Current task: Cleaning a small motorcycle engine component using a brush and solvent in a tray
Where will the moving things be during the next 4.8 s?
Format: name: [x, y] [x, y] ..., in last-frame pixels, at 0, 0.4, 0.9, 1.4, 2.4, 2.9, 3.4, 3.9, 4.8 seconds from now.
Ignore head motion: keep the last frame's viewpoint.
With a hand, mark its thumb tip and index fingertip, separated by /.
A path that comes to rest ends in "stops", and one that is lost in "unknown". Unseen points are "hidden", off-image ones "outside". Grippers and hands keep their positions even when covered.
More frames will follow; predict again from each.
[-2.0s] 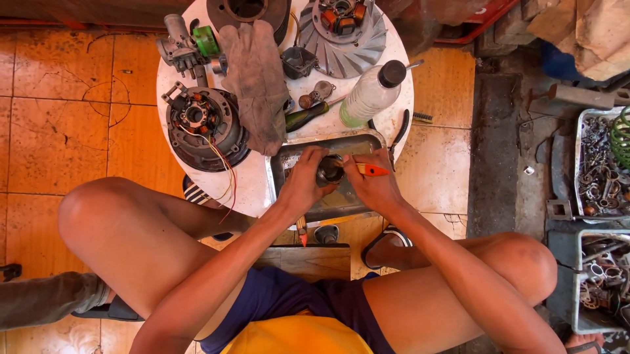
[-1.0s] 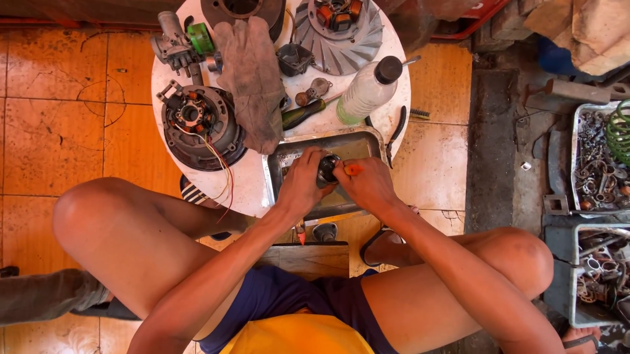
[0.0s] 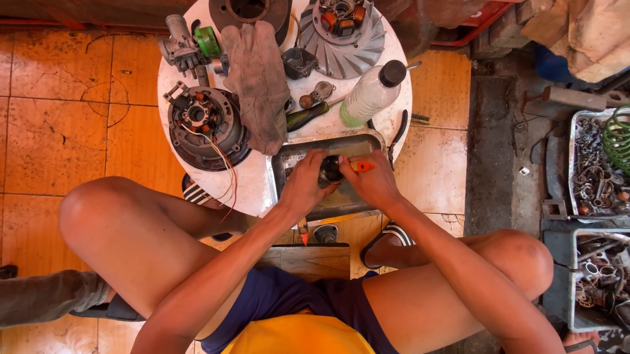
paintbrush with orange-tipped handle: [355, 165] [358, 162] [342, 182] [335, 189] [341, 184] [358, 179] [366, 188] [373, 179] [366, 167]
right hand: [341, 159]/[355, 181] [343, 156]/[353, 179] [339, 176]/[345, 177] [339, 181]/[340, 181] [335, 174]/[343, 180] [344, 167]/[351, 181] [359, 182]/[368, 197] [355, 167]/[355, 180] [351, 151]/[359, 176]

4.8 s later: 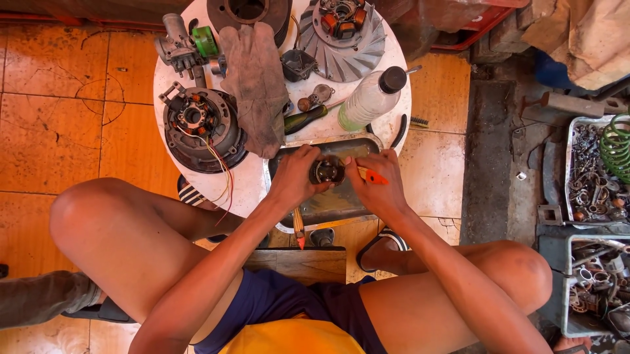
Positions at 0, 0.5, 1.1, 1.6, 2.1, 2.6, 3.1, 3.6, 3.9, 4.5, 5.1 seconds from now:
paintbrush with orange-tipped handle: [363, 173] [371, 172] [358, 185] [363, 176] [360, 179] [371, 177] [364, 183] [360, 175] [359, 176] [356, 177] [366, 180]
left hand: [328, 187]/[322, 162] [336, 202]/[321, 160] [334, 196]/[337, 158] [336, 196]/[333, 158] [339, 196]/[329, 156] [331, 206]/[333, 155] [328, 195]/[332, 160] [328, 197]/[332, 163] [327, 199]/[331, 167] [329, 197]/[329, 168] [331, 199]/[326, 160]
right hand: [349, 157]/[356, 182] [366, 168]/[373, 193] [344, 176]/[349, 193] [349, 167]/[345, 192] [349, 169]/[344, 194] [364, 172]/[368, 191] [351, 174]/[349, 200] [349, 172]/[356, 190] [347, 175]/[357, 193] [346, 174]/[359, 195] [360, 169]/[365, 192]

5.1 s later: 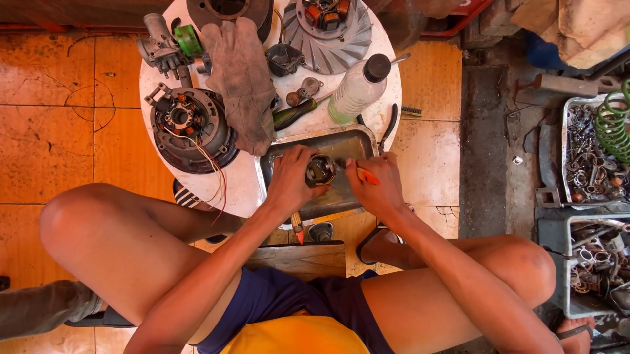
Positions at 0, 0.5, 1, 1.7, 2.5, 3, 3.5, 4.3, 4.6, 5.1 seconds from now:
dark metal piston: [319, 170] [319, 169] [320, 171] [320, 171] [322, 171] [325, 174] [317, 175] [302, 162] [304, 162] [303, 156]
paintbrush with orange-tipped handle: [358, 172] [333, 178] [346, 166] [332, 186] [347, 168] [361, 178] [378, 171] [366, 176] [371, 169] [366, 170]
left hand: [325, 193]/[317, 154] [326, 189]/[320, 155] [328, 192]/[320, 157] [324, 184]/[322, 158] [329, 192]/[321, 156] [323, 196]/[326, 152] [319, 197]/[323, 159] [317, 176]/[299, 149] [317, 173]/[294, 152] [319, 159]/[294, 149]
right hand: [351, 161]/[358, 184] [322, 170]/[334, 186] [332, 159]/[337, 179] [324, 173]/[334, 184] [335, 163]/[344, 179] [355, 174]/[361, 189] [368, 162]/[361, 185] [356, 164]/[349, 189] [370, 161]/[373, 187] [361, 158]/[347, 182]

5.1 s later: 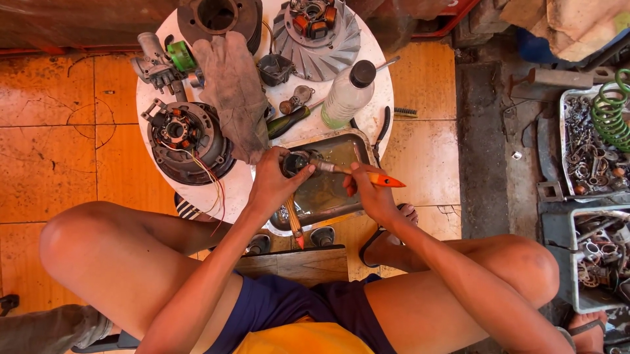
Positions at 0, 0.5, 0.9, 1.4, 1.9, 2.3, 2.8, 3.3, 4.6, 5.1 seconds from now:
dark metal piston: [297, 163] [294, 162] [296, 162] [303, 174] [304, 176] [301, 178] [300, 185] [300, 184] [301, 171] [321, 160]
paintbrush with orange-tipped handle: [360, 174] [353, 181] [364, 171] [367, 172] [362, 173] [360, 176] [365, 174] [366, 172] [371, 161] [356, 175]
left hand: [313, 165]/[289, 156] [307, 159]/[284, 161] [310, 164]/[286, 161] [311, 193]/[306, 159] [307, 195]/[309, 159] [300, 198]/[307, 162] [292, 206]/[308, 175] [291, 205]/[307, 173] [311, 188]/[301, 160] [334, 163]/[308, 147]
right hand: [355, 162]/[343, 187] [343, 167]/[336, 192] [358, 160]/[349, 188] [357, 160]/[350, 189] [358, 164]/[351, 190] [350, 168]/[348, 193] [357, 164]/[350, 190] [358, 162]/[350, 188] [361, 157]/[358, 177] [349, 173]/[354, 171]

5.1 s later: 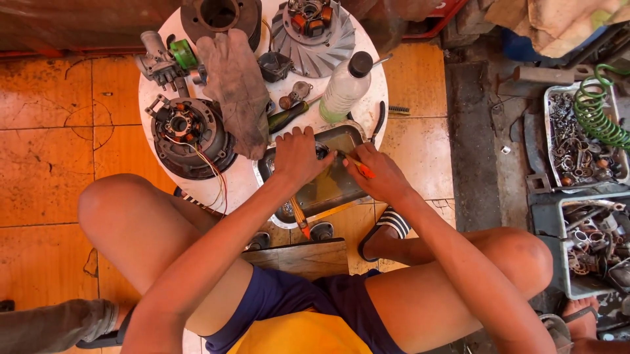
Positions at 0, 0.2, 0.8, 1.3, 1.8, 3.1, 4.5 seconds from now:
dark metal piston: [321, 152] [321, 158] [322, 163] [316, 169] [325, 160] [317, 166] [318, 164]
paintbrush with orange-tipped handle: [355, 164] [360, 173] [365, 172] [365, 173] [369, 166] [350, 176] [346, 178]
left hand: [334, 154]/[308, 140] [321, 179]/[324, 140] [324, 182]/[323, 151] [318, 188]/[314, 158] [332, 172]/[322, 147] [322, 181]/[309, 158] [322, 177]/[308, 156]
right hand: [349, 163]/[353, 161] [351, 169]/[351, 164] [355, 166]/[352, 164] [357, 164]/[355, 166] [361, 155]/[356, 160] [341, 162]/[328, 170] [334, 162]/[322, 171]

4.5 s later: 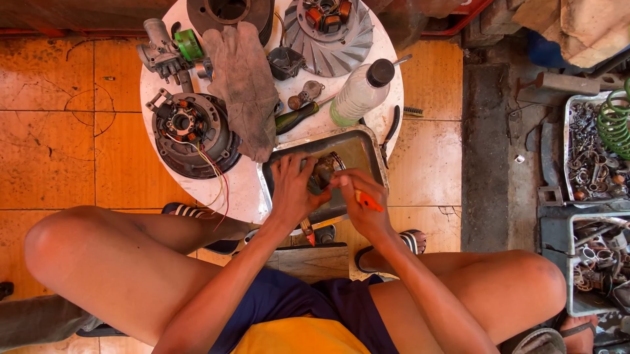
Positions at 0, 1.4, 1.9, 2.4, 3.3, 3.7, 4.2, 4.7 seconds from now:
paintbrush with orange-tipped handle: [355, 193] [372, 193] [372, 192] [362, 195] [366, 188] [360, 199] [363, 198] [364, 204]
left hand: [329, 186]/[316, 163] [333, 190]/[340, 148] [328, 196]/[340, 148] [337, 202]/[345, 152] [332, 202]/[348, 152] [331, 200]/[347, 150] [337, 198]/[342, 149] [334, 194]/[336, 147]
right hand: [344, 175]/[331, 183] [363, 178]/[349, 184] [365, 173]/[351, 177] [353, 179]/[344, 180] [359, 173]/[345, 182] [347, 185]/[338, 190] [354, 182]/[345, 187] [354, 188]/[344, 190]

